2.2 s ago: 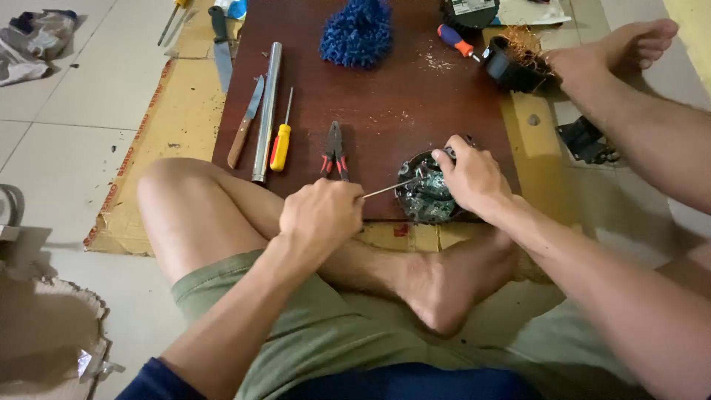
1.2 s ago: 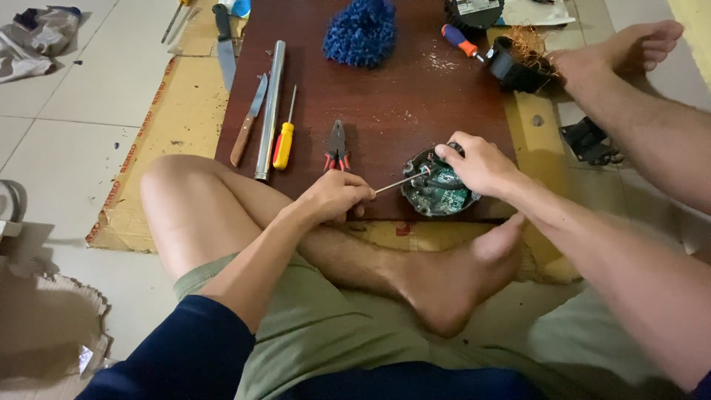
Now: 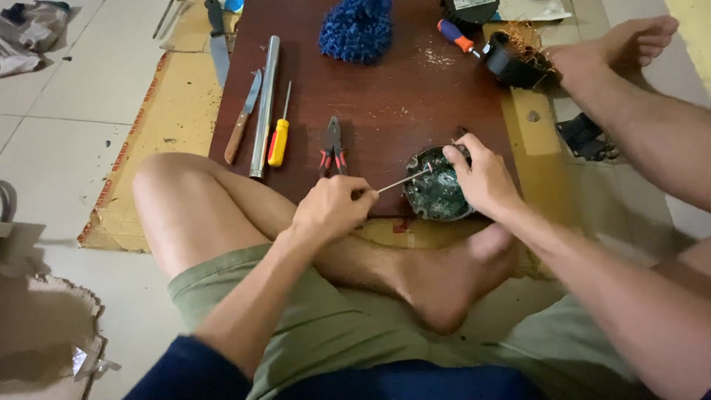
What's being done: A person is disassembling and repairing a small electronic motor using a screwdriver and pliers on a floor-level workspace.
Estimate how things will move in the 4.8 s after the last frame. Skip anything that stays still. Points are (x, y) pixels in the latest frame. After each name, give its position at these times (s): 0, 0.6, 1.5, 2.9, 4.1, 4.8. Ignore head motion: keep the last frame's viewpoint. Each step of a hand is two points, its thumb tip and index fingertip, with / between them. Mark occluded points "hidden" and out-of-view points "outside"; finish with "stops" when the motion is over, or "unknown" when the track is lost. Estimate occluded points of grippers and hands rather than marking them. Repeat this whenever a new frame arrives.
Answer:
round black motor housing with green circuit board: (439, 184) (425, 188) (432, 188) (437, 189) (449, 197) (450, 197)
long screwdriver with translucent blue handle: (381, 190) (370, 195) (374, 192) (387, 191) (394, 205) (401, 199)
left hand: (373, 197)/(375, 202) (353, 208)/(355, 216) (363, 194)/(364, 202) (374, 196)/(375, 202) (388, 215)/(390, 223) (397, 205)/(394, 217)
right hand: (445, 149)/(452, 153) (403, 163)/(453, 145) (429, 171)/(455, 153) (459, 168)/(464, 160) (441, 178)/(456, 165) (446, 177)/(461, 165)

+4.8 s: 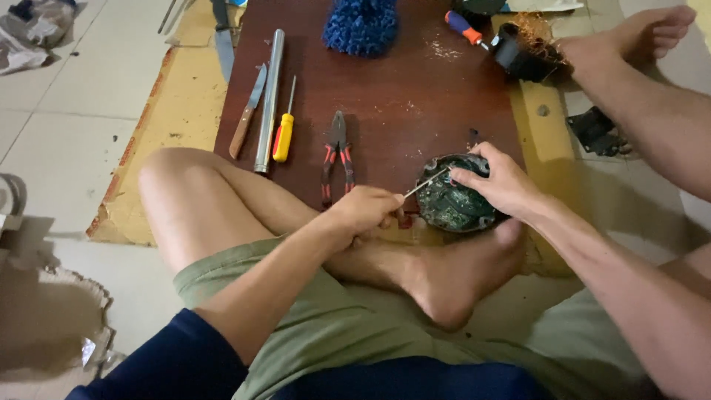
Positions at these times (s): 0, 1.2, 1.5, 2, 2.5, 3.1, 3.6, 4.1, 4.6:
round black motor housing with green circuit board: (457, 193) (461, 191) (470, 174) (469, 175) (463, 185) (463, 186) (464, 188) (464, 194) (459, 199)
long screwdriver with translucent blue handle: (407, 196) (382, 198) (361, 172) (415, 159) stops
pliers with red and black handles: (338, 151) (338, 151) (338, 151) (341, 145) (376, 167) (415, 207) (419, 207) (412, 210) (402, 206)
left hand: (403, 201)/(400, 214) (376, 204)/(379, 211) (359, 186)/(357, 177) (364, 170)/(325, 158) (384, 194)/(376, 197) (415, 224)/(408, 229) (419, 224)/(417, 224) (413, 230)/(416, 228) (409, 223)/(412, 227)
right hand: (453, 173)/(468, 161) (460, 163)/(478, 153) (490, 158)/(499, 144) (464, 158)/(494, 147) (454, 173)/(472, 145) (451, 179)/(453, 149) (454, 180)/(456, 147) (442, 185)/(452, 152) (447, 192)/(453, 159)

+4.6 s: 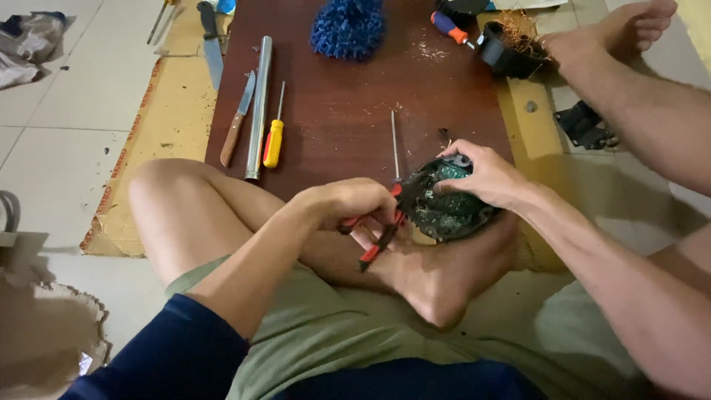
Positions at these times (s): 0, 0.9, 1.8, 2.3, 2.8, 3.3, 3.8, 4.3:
round black motor housing with green circuit board: (449, 199) (445, 200) (437, 194) (433, 192) (428, 190) (431, 188) (430, 187) (427, 183)
pliers with red and black handles: (390, 209) (398, 209) (392, 192) (391, 193) (382, 182) (385, 183) (382, 192) (369, 174)
left hand: (399, 226)/(403, 229) (405, 242)/(396, 242) (375, 209)/(374, 197) (372, 209)/(371, 195) (365, 193)/(366, 182) (385, 203)/(373, 197) (379, 213)/(363, 204) (358, 195)/(353, 165)
right hand: (437, 192)/(442, 159) (436, 144)/(434, 147) (440, 167)/(436, 160) (436, 160)/(442, 157) (433, 159)/(442, 158) (432, 161)/(438, 164) (431, 155)/(437, 157) (430, 153)/(435, 156)

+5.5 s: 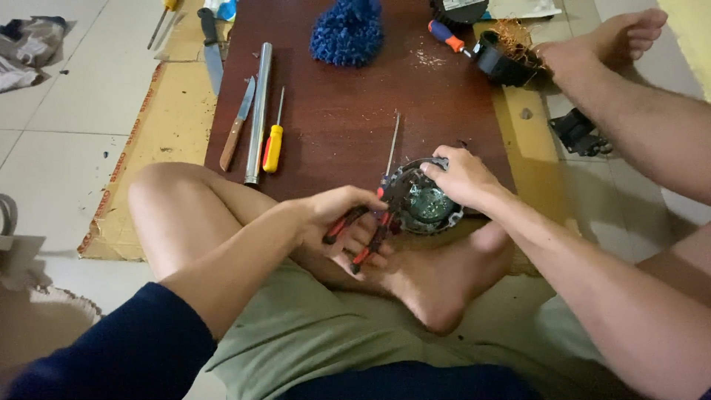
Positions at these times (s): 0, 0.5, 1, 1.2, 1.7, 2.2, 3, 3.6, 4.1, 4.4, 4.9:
pliers with red and black handles: (378, 213) (383, 208) (377, 195) (373, 193) (371, 195) (405, 216) (403, 209) (396, 206) (383, 202) (386, 206) (384, 209)
left hand: (387, 204)/(389, 234) (382, 195)/(383, 216) (360, 212)/(355, 200) (354, 198)/(354, 194) (380, 219)/(357, 220) (396, 201)/(420, 235) (405, 213)/(409, 227) (391, 203)/(394, 219) (383, 231)/(372, 231) (384, 214)/(362, 216) (373, 233)/(354, 212)
right hand: (425, 167)/(430, 164) (426, 168)/(428, 166) (423, 165)/(428, 165) (422, 166)/(427, 169) (424, 168)/(428, 173) (431, 162)/(432, 162) (437, 161)/(437, 161) (438, 167)/(439, 157) (433, 176)/(432, 165) (440, 178)/(436, 170) (436, 174)/(437, 161)

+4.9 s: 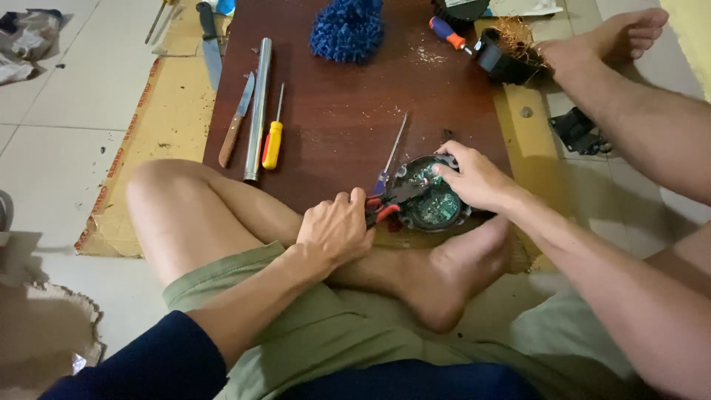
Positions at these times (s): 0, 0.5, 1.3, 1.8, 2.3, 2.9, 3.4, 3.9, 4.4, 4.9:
round black motor housing with green circuit board: (432, 193) (442, 184) (440, 192) (453, 167) (442, 170) (446, 175) (452, 169) (452, 169) (452, 169) (442, 171)
pliers with red and black handles: (383, 206) (374, 204) (345, 173) (342, 161) (387, 145) (419, 156) (417, 166) (406, 184) (413, 201) (411, 164)
left hand: (373, 230)/(353, 209) (371, 225)/(369, 233) (367, 182)/(357, 187) (348, 184)/(326, 165) (369, 158)/(367, 144) (406, 159)/(402, 152) (404, 165)/(396, 173) (417, 213)/(412, 212) (438, 192)/(440, 200) (405, 179)/(395, 180)
right hand: (435, 171)/(436, 158) (455, 165)/(454, 141) (446, 164)/(448, 167) (461, 153)/(469, 149) (460, 149)/(460, 148) (447, 151)/(453, 151) (510, 122)/(516, 117) (433, 177)/(430, 186) (441, 185)/(430, 172) (436, 162)/(436, 154)

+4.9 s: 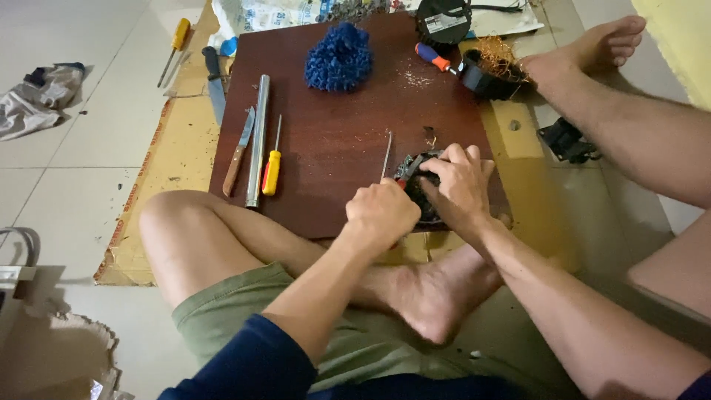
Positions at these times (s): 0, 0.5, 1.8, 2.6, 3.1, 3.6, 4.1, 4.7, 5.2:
round black motor housing with green circuit board: (429, 189) (429, 188) (435, 182) (418, 180) (429, 185) (443, 175) stops
pliers with red and black handles: (400, 184) (405, 186) (418, 192) (390, 217) (389, 200) (381, 195) (386, 204) (323, 177) (307, 200)
left hand: (394, 199)/(387, 200) (399, 197)/(387, 195) (431, 215)/(404, 208) (399, 209)/(414, 212) (391, 204)/(379, 214) (379, 211)/(367, 200) (374, 219)/(374, 203) (331, 185)/(316, 180) (317, 186)/(328, 196)
right hand: (424, 181)/(424, 173) (427, 180)/(427, 176) (395, 224)/(394, 231) (429, 167)/(454, 171) (449, 171)/(466, 178) (446, 150)/(472, 131) (415, 191)/(416, 187) (458, 167)/(454, 159) (505, 168)/(507, 175)

